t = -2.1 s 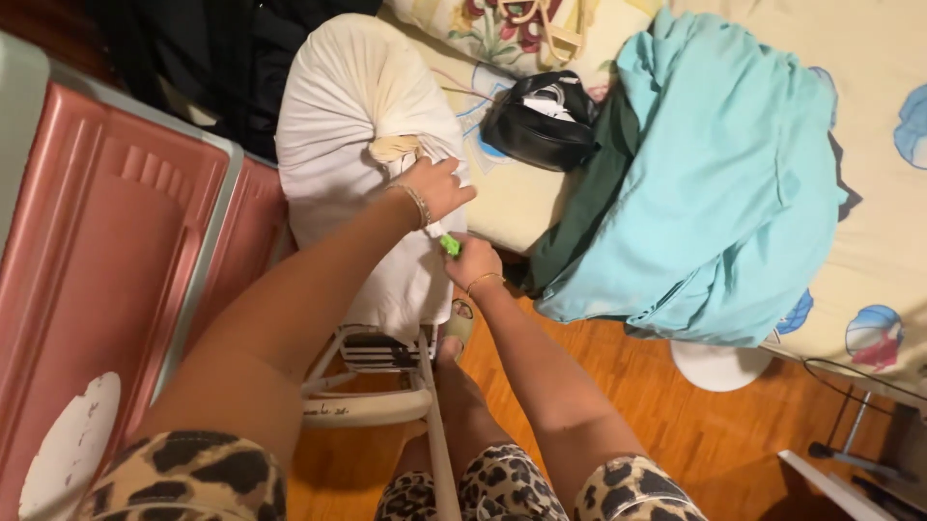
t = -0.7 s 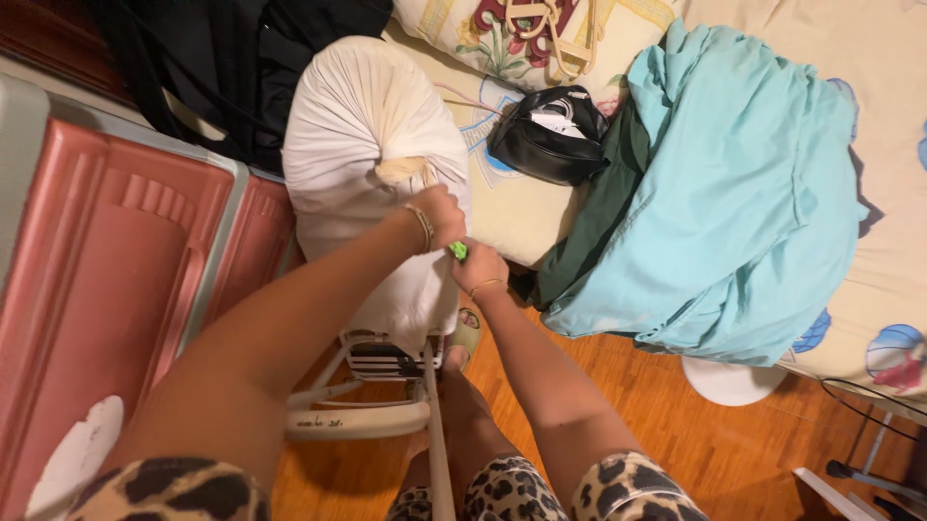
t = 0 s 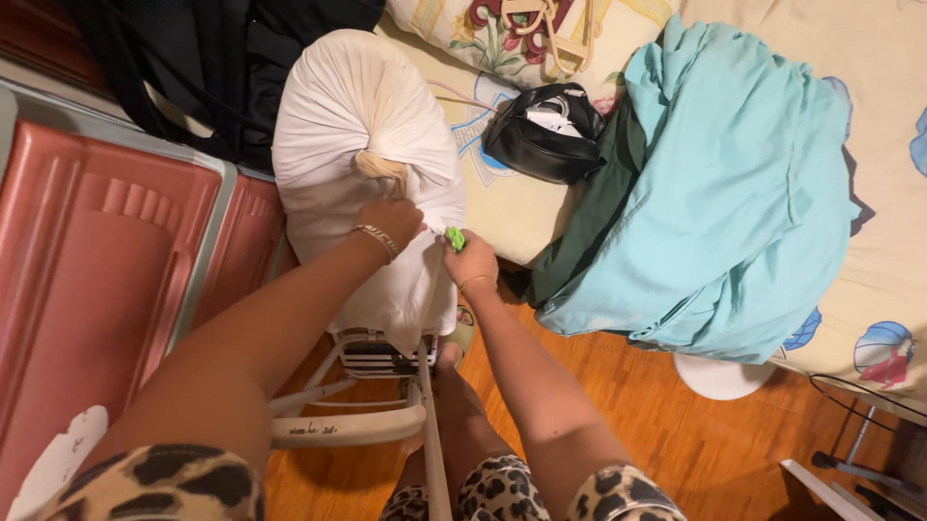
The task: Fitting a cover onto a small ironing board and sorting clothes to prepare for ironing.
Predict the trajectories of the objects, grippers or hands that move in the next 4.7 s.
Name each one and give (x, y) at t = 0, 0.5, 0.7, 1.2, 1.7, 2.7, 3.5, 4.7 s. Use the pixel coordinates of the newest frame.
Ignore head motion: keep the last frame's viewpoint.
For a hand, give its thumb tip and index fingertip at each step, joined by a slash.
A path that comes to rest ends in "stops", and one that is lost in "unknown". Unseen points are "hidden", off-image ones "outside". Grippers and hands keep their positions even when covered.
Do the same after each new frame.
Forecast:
green clothespin: (455, 237) (450, 241) (448, 244) (459, 277) (425, 273) (474, 245) (463, 254) (425, 261)
left hand: (425, 230)/(410, 227) (422, 211)/(401, 231) (422, 215)/(411, 228) (416, 218)/(411, 223) (418, 225)/(409, 219) (417, 219)/(414, 224) (430, 243)/(413, 245) (441, 238)/(427, 245)
right hand: (441, 238)/(451, 236) (435, 239)/(446, 239) (438, 242)/(446, 240) (456, 274)/(449, 267) (427, 277)/(412, 272) (448, 229)/(448, 244) (432, 249)/(433, 252) (426, 264)/(410, 271)

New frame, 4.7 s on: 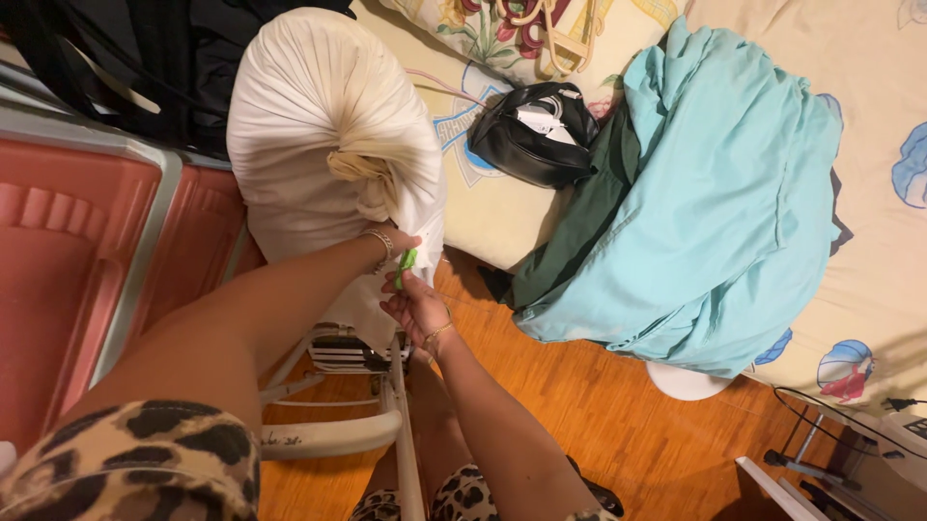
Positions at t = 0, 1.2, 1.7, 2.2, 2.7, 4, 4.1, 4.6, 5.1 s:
small folding ironing board: (345, 268) (350, 277) (345, 287) (332, 328) (261, 469) outside outside outside outside
white ironing board cover: (339, 162) (340, 166) (336, 182) (324, 206) (272, 347) outside outside outside outside
green clothespin: (406, 265) (456, 260) stops
left hand: (423, 239)/(406, 244) (427, 272)/(412, 254) (392, 234)/(385, 203) (374, 286)/(337, 296) outside outside outside outside outside
right hand: (408, 270)/(389, 276) (450, 265)/(427, 274) (370, 129)/(398, 83) (346, 157)/(371, 111) (283, 339)/(312, 259) outside outside outside outside

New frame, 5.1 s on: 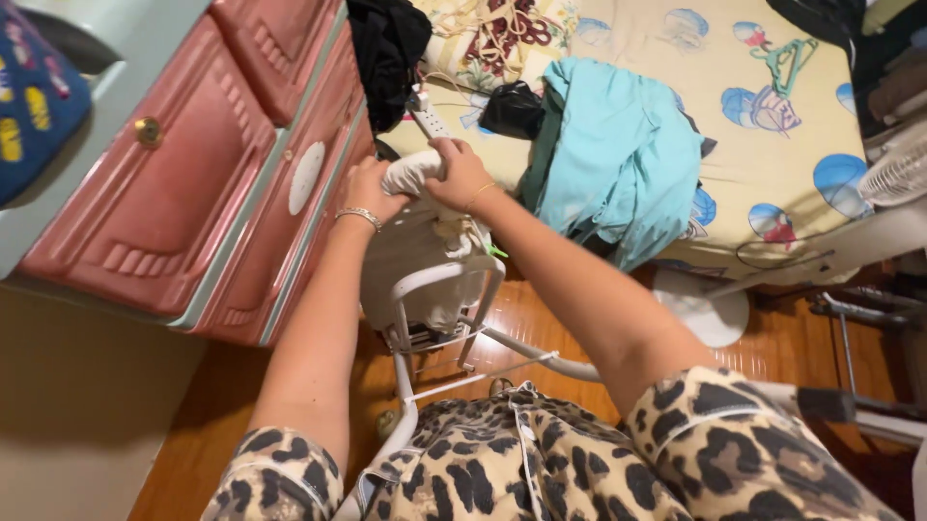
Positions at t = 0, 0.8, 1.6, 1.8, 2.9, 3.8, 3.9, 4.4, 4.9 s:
small folding ironing board: (423, 260) (406, 264) (377, 288) (383, 292) (395, 292) (370, 316) (358, 314) (332, 316) (346, 310)
white ironing board cover: (420, 224) (410, 235) (373, 269) (382, 276) (397, 272) (380, 285) (375, 282) (327, 301) (352, 289)
left hand: (411, 201)/(395, 174) (407, 192)/(383, 169) (364, 242)/(345, 197) (371, 264)/(349, 224) (394, 297)/(373, 273) (357, 321)/(346, 301) (351, 318)/(344, 300) (295, 343)/(295, 324) (325, 324)/(308, 294)
right hand: (425, 183)/(429, 147) (489, 238)/(486, 237) (475, 278)/(477, 283) (458, 297)/(466, 294) (406, 282)/(398, 279) (441, 325)/(433, 329) (436, 325)/(428, 329) (410, 311)/(403, 315) (403, 297)/(388, 310)

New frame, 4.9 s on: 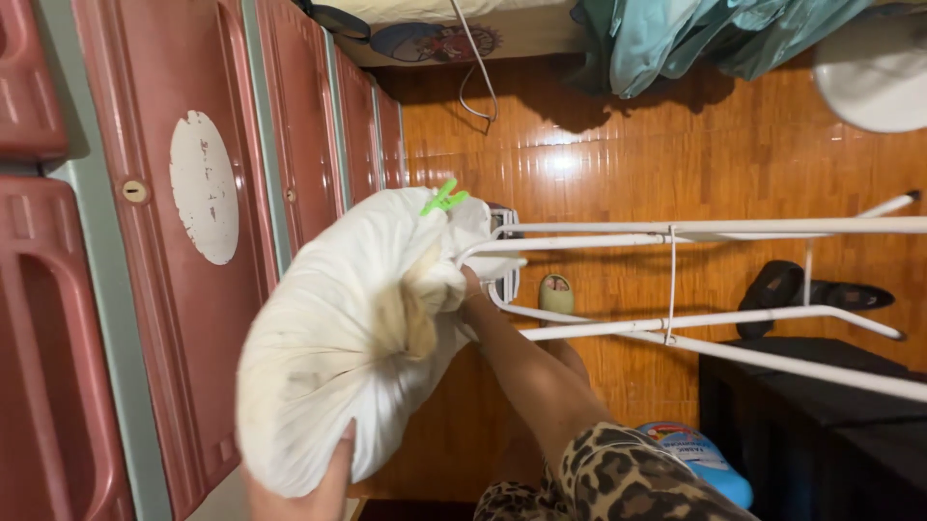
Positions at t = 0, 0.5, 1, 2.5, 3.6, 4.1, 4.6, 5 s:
small folding ironing board: (369, 326) (391, 308) (442, 312) (558, 289) (860, 140) (848, 130) (774, 87) (667, 60)
white ironing board cover: (355, 330) (376, 316) (438, 357) (608, 338) outside outside outside outside
left hand: (331, 430)/(276, 383) (368, 414)/(348, 372) (465, 463)/(416, 386) (643, 509)/(515, 348) (403, 267)/(356, 261) (401, 186)/(434, 191) (404, 156)/(429, 149) (420, 155)/(439, 145)
right hand: (448, 245)/(434, 267) (469, 231)/(434, 252) (513, 257)/(466, 273) (598, 303)/(545, 302) (861, 281)/(767, 257) outside/(840, 222) outside/(862, 173) outside/(922, 104)

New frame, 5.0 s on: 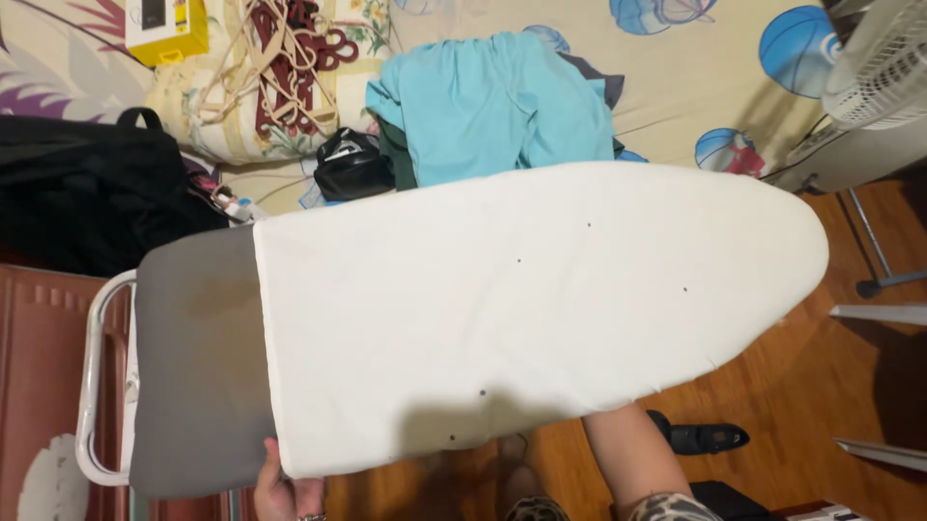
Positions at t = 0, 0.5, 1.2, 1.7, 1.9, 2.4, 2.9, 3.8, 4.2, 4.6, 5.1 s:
white ironing board cover: (521, 311) (513, 295) (540, 301) (540, 301) (540, 301) (540, 301) (540, 301) (478, 294) (487, 298) (526, 319) (503, 284)
left hand: (266, 442)/(290, 418) (282, 450)/(305, 425) (412, 298)/(349, 248) (438, 320)/(382, 277) (366, 302)/(280, 267) (468, 313)/(422, 266) (420, 294)/(367, 254) (372, 479)/(354, 493) (376, 471)/(355, 486) (385, 470)/(374, 477) (356, 441)/(339, 455)
right hand: (643, 354)/(605, 339) (633, 290)/(600, 280) (519, 205)/(546, 125) (494, 260)/(501, 213) (594, 150)/(611, 114) (470, 272)/(480, 219) (475, 270)/(483, 220) (312, 257)/(304, 255) (302, 252)/(302, 252) (292, 250)/(291, 252) (391, 324)/(390, 273)

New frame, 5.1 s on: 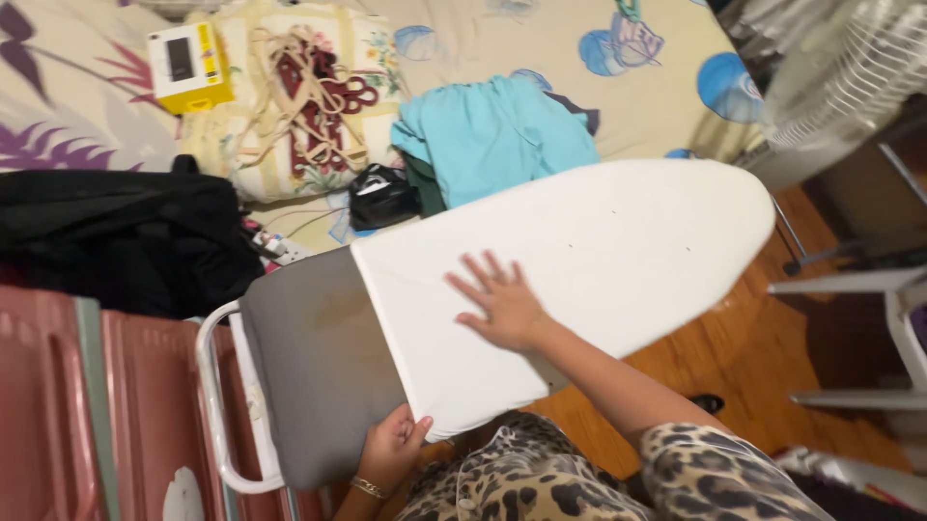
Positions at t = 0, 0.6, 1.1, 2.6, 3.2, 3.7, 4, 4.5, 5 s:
left hand: (429, 421)/(414, 435) (477, 401)/(461, 369) (859, 370)/(864, 356) outside outside outside outside outside outside
right hand: (463, 312)/(458, 267) (476, 380)/(462, 334) (789, 353)/(818, 326) (918, 319)/outside outside outside outside outside outside

